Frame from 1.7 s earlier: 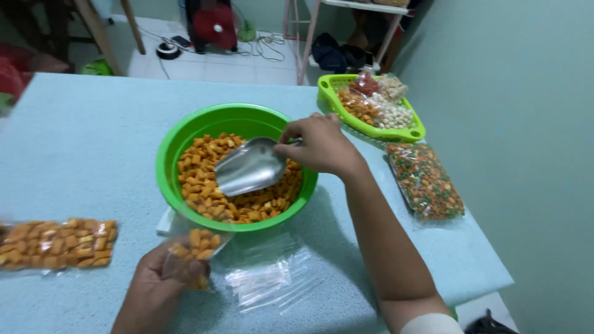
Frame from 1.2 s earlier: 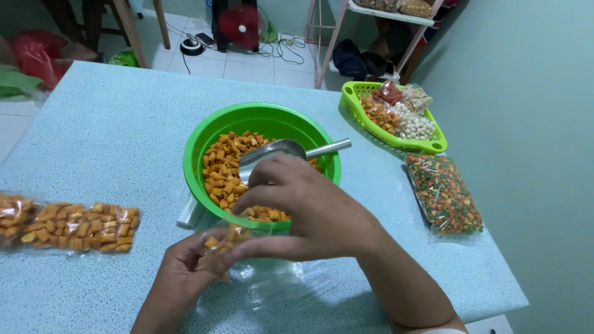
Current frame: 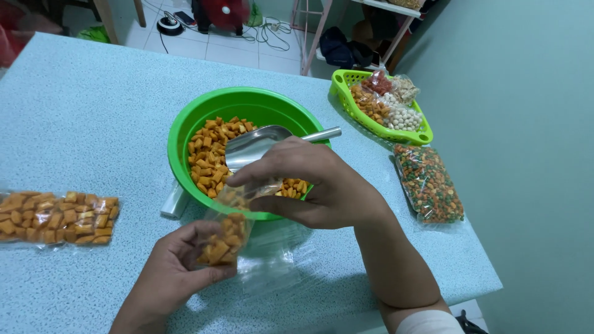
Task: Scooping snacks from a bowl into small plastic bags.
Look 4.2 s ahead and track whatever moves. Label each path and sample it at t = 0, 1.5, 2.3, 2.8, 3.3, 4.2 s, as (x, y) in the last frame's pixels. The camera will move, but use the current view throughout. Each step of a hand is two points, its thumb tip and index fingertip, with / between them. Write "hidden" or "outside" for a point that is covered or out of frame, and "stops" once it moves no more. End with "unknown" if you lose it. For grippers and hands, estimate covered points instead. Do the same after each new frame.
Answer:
metal scoop: (262, 144) (262, 144) (262, 144) (272, 126) (281, 127) (286, 113)
small clear plastic bag partly filled with orange snacks: (226, 232) (231, 235) (210, 217) (198, 207) (194, 201) (189, 200)
left hand: (232, 273)/(224, 233) (236, 276)/(238, 231) (230, 258)/(231, 227) (228, 253)/(222, 222) (226, 243)/(217, 217) (219, 237)/(204, 204)
right hand: (249, 207)/(234, 184) (268, 200)/(240, 191) (295, 129)/(289, 107) (299, 128)/(298, 112) (312, 128)/(310, 114) (313, 114)/(317, 94)

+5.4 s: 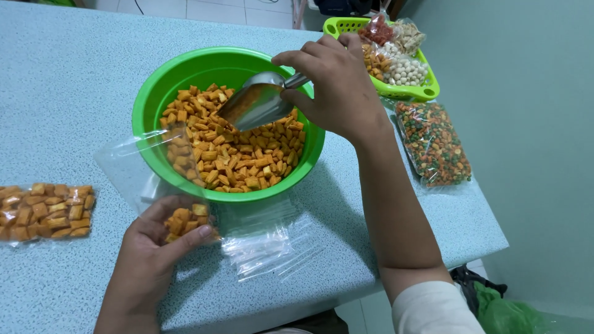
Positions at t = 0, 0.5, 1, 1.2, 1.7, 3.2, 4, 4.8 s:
metal scoop: (258, 101) (249, 108) (257, 72) (253, 77) (261, 102) (263, 107) (257, 115) (238, 82)
small clear plastic bag partly filled with orange snacks: (167, 188) (153, 187) (154, 186) (155, 187) (157, 187) (184, 200) (211, 217) (194, 207)
left hand: (210, 233)/(201, 204) (200, 225)/(185, 195) (203, 229)/(186, 192) (203, 229)/(188, 195) (203, 229)/(185, 193) (210, 229)/(186, 191) (226, 239)/(199, 205) (210, 226)/(181, 192)
right hand: (282, 95)/(277, 64) (276, 104)/(270, 73) (281, 72)/(283, 54) (272, 77)/(272, 67) (281, 93)/(281, 79) (295, 96)/(294, 81) (284, 105)/(289, 95) (284, 84)/(281, 66)

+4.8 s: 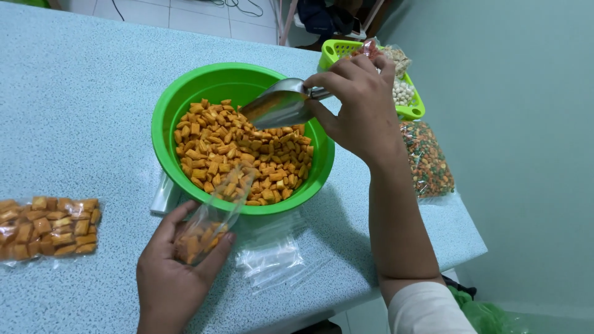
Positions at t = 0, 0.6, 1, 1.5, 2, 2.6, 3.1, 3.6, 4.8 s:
metal scoop: (280, 103) (273, 90) (277, 112) (280, 100) (279, 107) (276, 99) (278, 104) (269, 109) (297, 114)
small clear plastic bag partly filled with orange snacks: (213, 220) (204, 216) (203, 215) (204, 213) (204, 216) (203, 216) (204, 215) (207, 215) (229, 223)
left hand: (231, 239)/(198, 205) (227, 235)/(187, 202) (226, 235)/(191, 201) (226, 234)/(191, 202) (226, 234)/(190, 200) (226, 235)/(189, 201) (227, 236)/(185, 202) (228, 236)/(189, 203) (253, 268)/(230, 226)
right hand: (306, 103)/(306, 87) (295, 89)/(300, 79) (297, 104)/(297, 96) (301, 97)/(307, 86) (301, 100)/(304, 92) (304, 93)/(310, 87) (304, 97)/(308, 89) (288, 102)/(289, 94) (330, 106)/(332, 99)

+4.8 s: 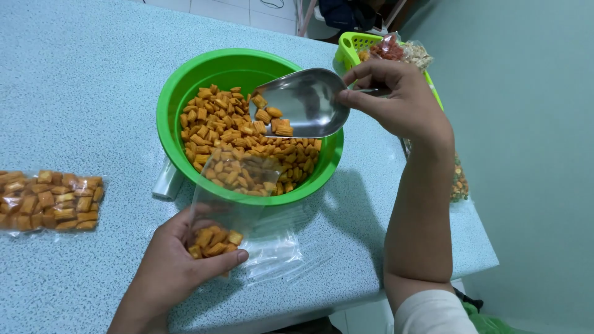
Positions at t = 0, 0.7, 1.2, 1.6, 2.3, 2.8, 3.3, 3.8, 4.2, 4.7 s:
metal scoop: (304, 103) (301, 105) (303, 128) (301, 146) (307, 158) (306, 98) (293, 104) (296, 107) (298, 105) (302, 103)
small clear plastic bag partly filled with orange snacks: (227, 210) (223, 208) (235, 220) (236, 222) (231, 229) (212, 215) (196, 202) (190, 205) (190, 201) (194, 202)
left hand: (248, 257)/(228, 214) (241, 259)/(235, 219) (249, 272)/(245, 225) (250, 272)/(247, 229) (248, 268)/(243, 229) (245, 263)/(239, 207) (241, 252)/(232, 215) (237, 248)/(229, 222) stops
right hand: (339, 96)/(342, 89) (334, 98)/(336, 91) (346, 113)/(349, 94) (344, 127)/(347, 106) (347, 142)/(352, 120) (342, 93)/(343, 82) (326, 95)/(331, 84) (323, 97)/(328, 89) (326, 95)/(330, 86) (328, 95)/(334, 85)

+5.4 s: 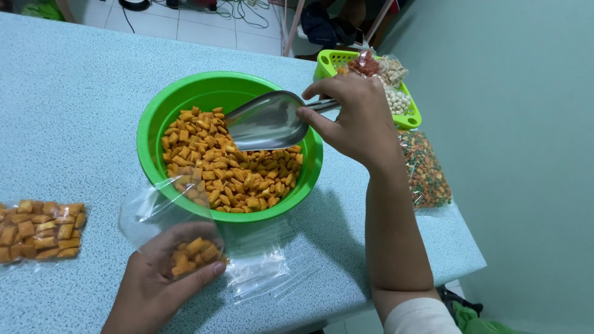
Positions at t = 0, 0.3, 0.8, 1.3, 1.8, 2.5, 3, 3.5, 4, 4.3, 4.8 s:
metal scoop: (270, 121) (274, 122) (275, 123) (277, 101) (276, 117) (279, 119) (272, 116) (278, 110) (276, 115) stops
right hand: (298, 112)/(303, 100) (300, 113)/(306, 101) (301, 113)/(306, 101) (306, 98)/(315, 88) (301, 109)/(307, 98) (304, 110)/(311, 97) (299, 109)/(303, 99) (303, 105)/(311, 94) (302, 109)/(309, 98) stops

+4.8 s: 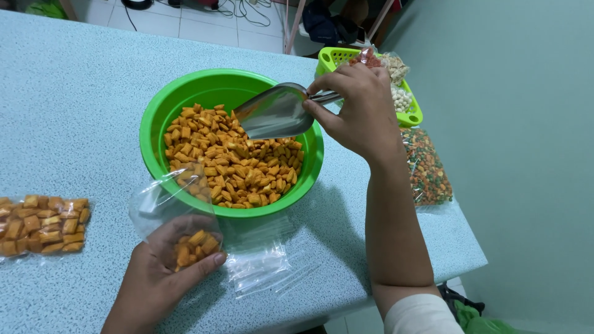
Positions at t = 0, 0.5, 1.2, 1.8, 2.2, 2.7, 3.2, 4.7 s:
metal scoop: (277, 111) (272, 109) (276, 111) (275, 107) (273, 107) (272, 114) (269, 76) (269, 142)
right hand: (303, 105)/(310, 95) (301, 103)/(307, 92) (301, 104)/(307, 93) (300, 102)/(302, 89) (298, 104)/(301, 91) (294, 107)/(298, 95) (302, 76)/(309, 72) (284, 128)/(285, 121)

